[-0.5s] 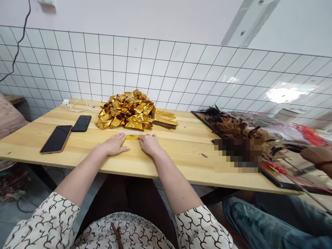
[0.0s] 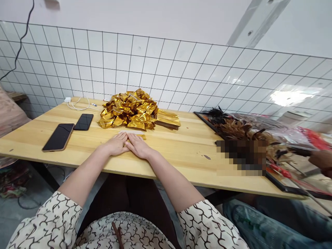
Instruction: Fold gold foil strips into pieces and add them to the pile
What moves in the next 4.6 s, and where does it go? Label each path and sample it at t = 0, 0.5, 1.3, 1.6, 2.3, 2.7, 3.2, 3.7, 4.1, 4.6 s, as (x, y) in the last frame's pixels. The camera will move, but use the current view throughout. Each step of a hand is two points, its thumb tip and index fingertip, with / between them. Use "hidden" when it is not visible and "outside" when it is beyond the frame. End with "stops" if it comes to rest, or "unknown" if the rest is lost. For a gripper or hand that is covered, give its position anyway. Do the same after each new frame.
left hand: (132, 148)/(130, 135) (136, 147)/(133, 135) (133, 148)/(130, 137) (130, 146)/(129, 138) (121, 140)/(122, 139) (120, 139)/(122, 140) (120, 140)/(121, 140) (120, 138)/(122, 141) (122, 139)/(124, 142) (124, 138)/(126, 139)
right hand: (123, 142)/(125, 134) (136, 142)/(137, 135) (130, 143)/(128, 137) (137, 142)/(132, 139) (146, 140)/(142, 145) (144, 140)/(142, 144) (145, 140)/(143, 144) (143, 142)/(143, 144) (133, 144)/(130, 141) (128, 146)/(125, 143)

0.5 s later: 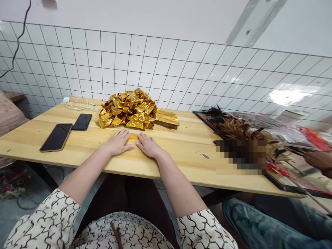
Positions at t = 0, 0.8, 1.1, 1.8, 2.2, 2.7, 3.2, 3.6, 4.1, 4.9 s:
left hand: (135, 146)/(132, 134) (132, 147)/(129, 136) (129, 145)/(127, 137) (119, 139)/(121, 138) (119, 139)/(120, 139) (118, 139)/(120, 140) (119, 138)/(120, 140) (121, 139)/(122, 141) (122, 138)/(125, 138) (124, 137)/(123, 136)
right hand: (135, 142)/(136, 135) (129, 143)/(127, 137) (136, 141)/(131, 139) (144, 139)/(141, 144) (143, 139)/(141, 143) (143, 139)/(142, 144) (142, 141)/(142, 143) (132, 143)/(128, 140) (127, 145)/(124, 142) (127, 147)/(122, 141)

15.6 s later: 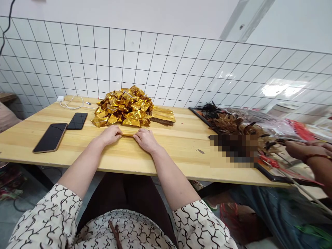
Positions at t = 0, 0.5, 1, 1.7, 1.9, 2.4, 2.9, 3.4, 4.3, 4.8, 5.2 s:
left hand: (121, 136)/(122, 137) (121, 135)/(120, 134) (126, 136)/(123, 137) (126, 138)/(122, 136) (122, 137)/(120, 137) (120, 138)/(130, 136) (123, 138)/(128, 138) (123, 138)/(125, 139) (124, 138)/(124, 137) stops
right hand: (133, 135)/(133, 138) (134, 134)/(137, 138) (133, 136)/(133, 137) (130, 137)/(134, 138) (133, 138)/(135, 138) (136, 138)/(130, 132) (136, 138)/(129, 136) (137, 138)/(134, 140) (138, 135)/(136, 138) (139, 134)/(137, 137) (133, 135)/(133, 137)

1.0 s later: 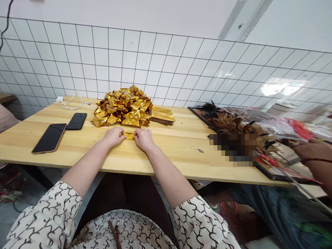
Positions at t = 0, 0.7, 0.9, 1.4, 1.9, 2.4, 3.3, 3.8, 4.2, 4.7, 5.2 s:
left hand: (125, 136)/(123, 137) (125, 137)/(121, 136) (122, 137)/(119, 137) (119, 138)/(130, 136) (123, 138)/(127, 138) (123, 138)/(124, 138) (123, 138)/(123, 137) (124, 134)/(123, 137) (125, 132)/(124, 135) (129, 135)/(129, 138) (125, 132)/(124, 135)
right hand: (133, 136)/(133, 137) (130, 137)/(133, 138) (133, 138)/(135, 138) (136, 138)/(129, 131) (136, 137)/(128, 136) (137, 138)/(134, 140) (138, 135)/(136, 138) (139, 134)/(136, 137) (133, 135)/(132, 136) (129, 135)/(129, 138) (135, 133)/(135, 136)

